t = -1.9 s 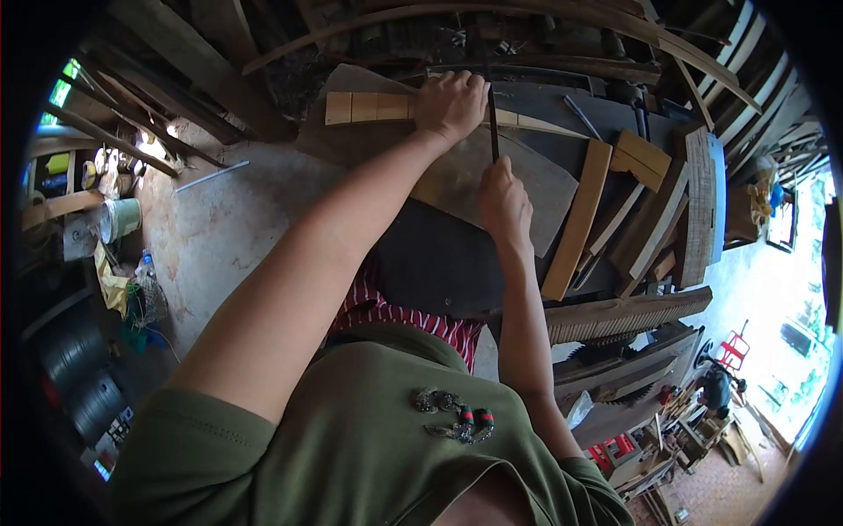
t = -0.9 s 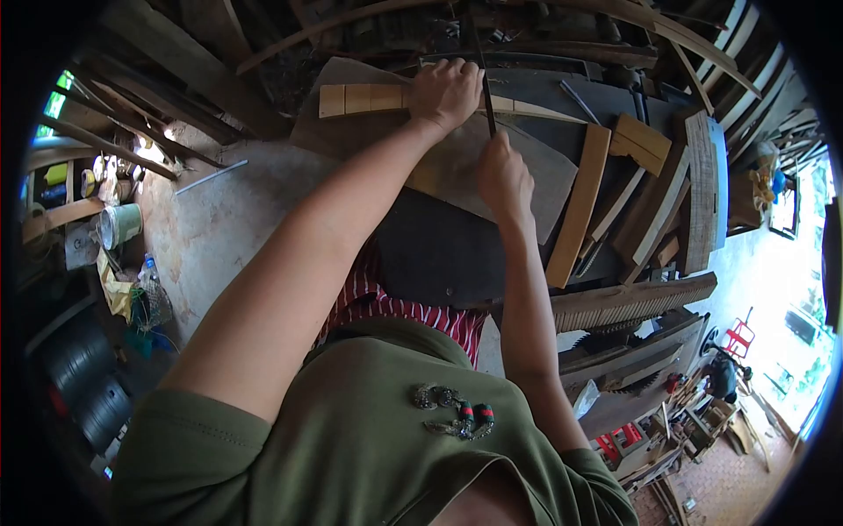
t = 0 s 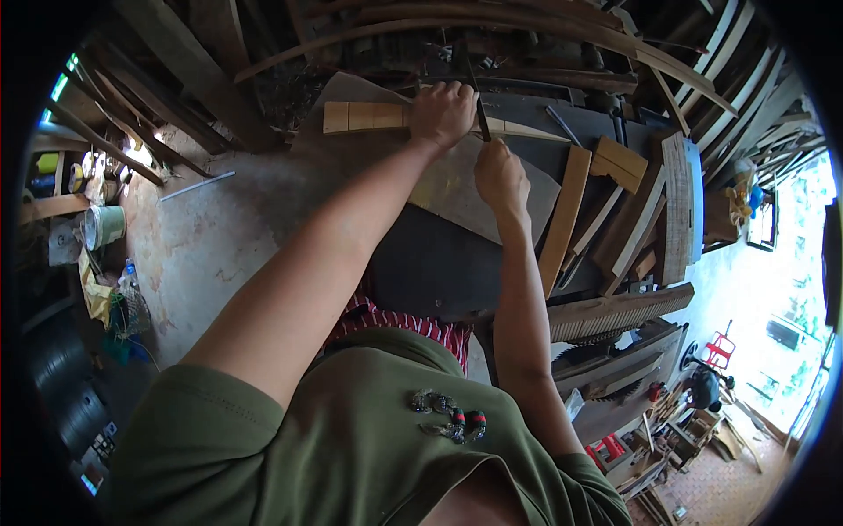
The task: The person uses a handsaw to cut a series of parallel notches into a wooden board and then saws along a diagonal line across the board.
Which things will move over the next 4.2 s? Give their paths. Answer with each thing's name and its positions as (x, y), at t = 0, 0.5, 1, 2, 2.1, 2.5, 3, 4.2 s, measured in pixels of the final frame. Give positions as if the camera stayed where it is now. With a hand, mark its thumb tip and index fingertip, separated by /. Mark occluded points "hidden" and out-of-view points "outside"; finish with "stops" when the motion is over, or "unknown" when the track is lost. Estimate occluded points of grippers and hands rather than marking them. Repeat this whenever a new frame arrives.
handsaw with thin dark blade: (481, 116) (532, 102) (473, 173) (434, 179) (432, 176) (426, 146) stops
tapered light wooden board with notches: (433, 117) (434, 127) (427, 130) (463, 137) (465, 136) stops
left hand: (476, 95)/(463, 99) (459, 82)/(449, 94) (361, 136)/(345, 123) (406, 138)/(394, 122) (408, 126)/(397, 118) (405, 115)/(395, 115) stops
right hand: (486, 152)/(486, 155) (521, 157)/(523, 165) (474, 226)/(481, 231) (443, 231)/(452, 235) (442, 233)/(450, 236) (435, 193)/(440, 191) (434, 190)/(440, 184) (436, 193)/(443, 183)

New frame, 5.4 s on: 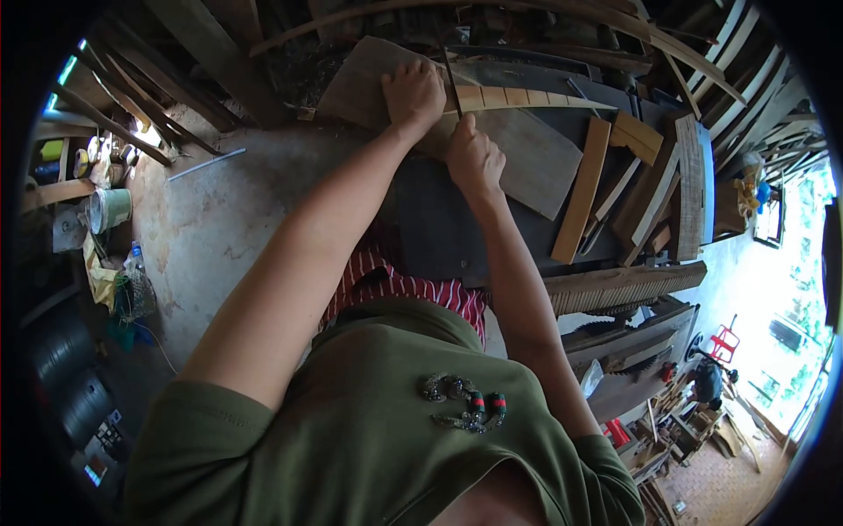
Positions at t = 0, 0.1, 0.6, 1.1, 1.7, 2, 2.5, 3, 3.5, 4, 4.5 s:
handsaw with thin dark blade: (454, 95) (457, 105) (460, 116) (459, 116) (454, 88) (460, 118) (459, 112) (458, 104) (455, 93) stops
right hand: (461, 133)/(466, 130) (466, 153)/(471, 149) (466, 170)/(472, 166) (467, 165)/(472, 157) (461, 133)/(467, 128) (468, 175)/(472, 171) (467, 166)/(472, 161) (466, 144)/(471, 141) (461, 130)/(466, 126) (461, 131)/(466, 127) (466, 137)/(469, 134)

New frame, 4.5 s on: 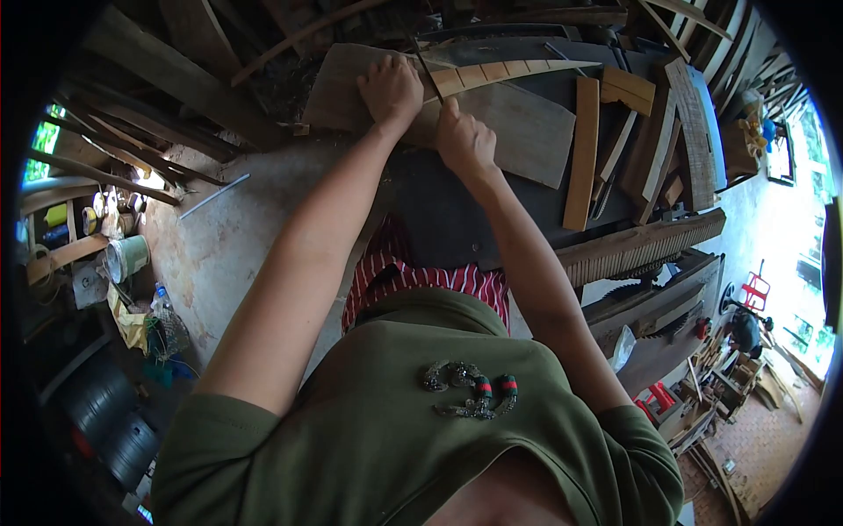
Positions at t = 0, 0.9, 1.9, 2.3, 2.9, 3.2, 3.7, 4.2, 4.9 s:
handsaw with thin dark blade: (432, 80) (433, 83) (443, 106) (441, 99) (438, 91) (430, 77) (446, 89) (430, 75) (440, 96)
tapered light wooden board with notches: (476, 76) (476, 74) (476, 75) (476, 76) (476, 76) (472, 77) (454, 55) (471, 75) (472, 74)
right hand: (451, 121)/(453, 117) (451, 124)/(454, 118) (460, 149)/(463, 145) (458, 146)/(463, 142) (454, 135)/(458, 129) (447, 115)/(449, 112) (471, 134)/(477, 129) (446, 116)/(450, 108) (457, 145)/(462, 137)

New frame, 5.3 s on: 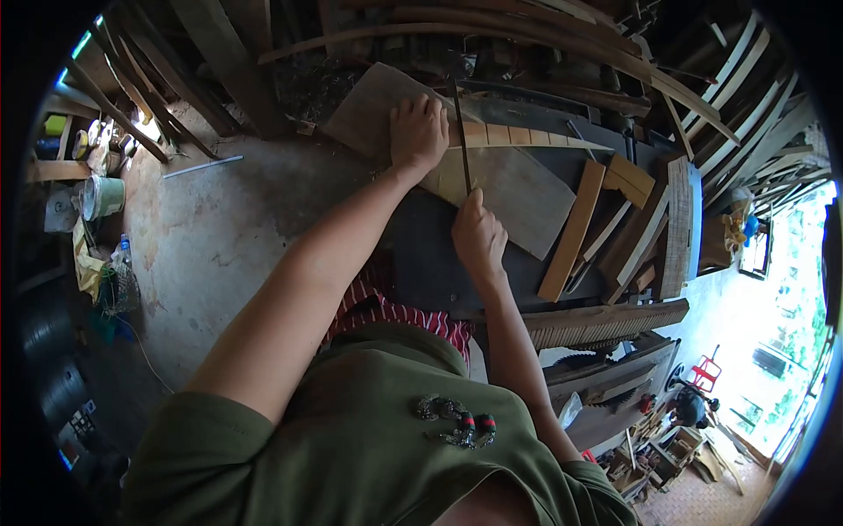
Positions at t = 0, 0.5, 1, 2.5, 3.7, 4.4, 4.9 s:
handsaw with thin dark blade: (464, 154) (465, 155) (464, 144) (461, 123) (465, 150) (463, 134) (465, 146)
right hand: (467, 203)/(473, 195) (466, 206)/(471, 202) (467, 192)/(471, 190) (464, 169)/(470, 164) (468, 203)/(472, 198) (465, 180)/(472, 176) (468, 194)/(474, 190)

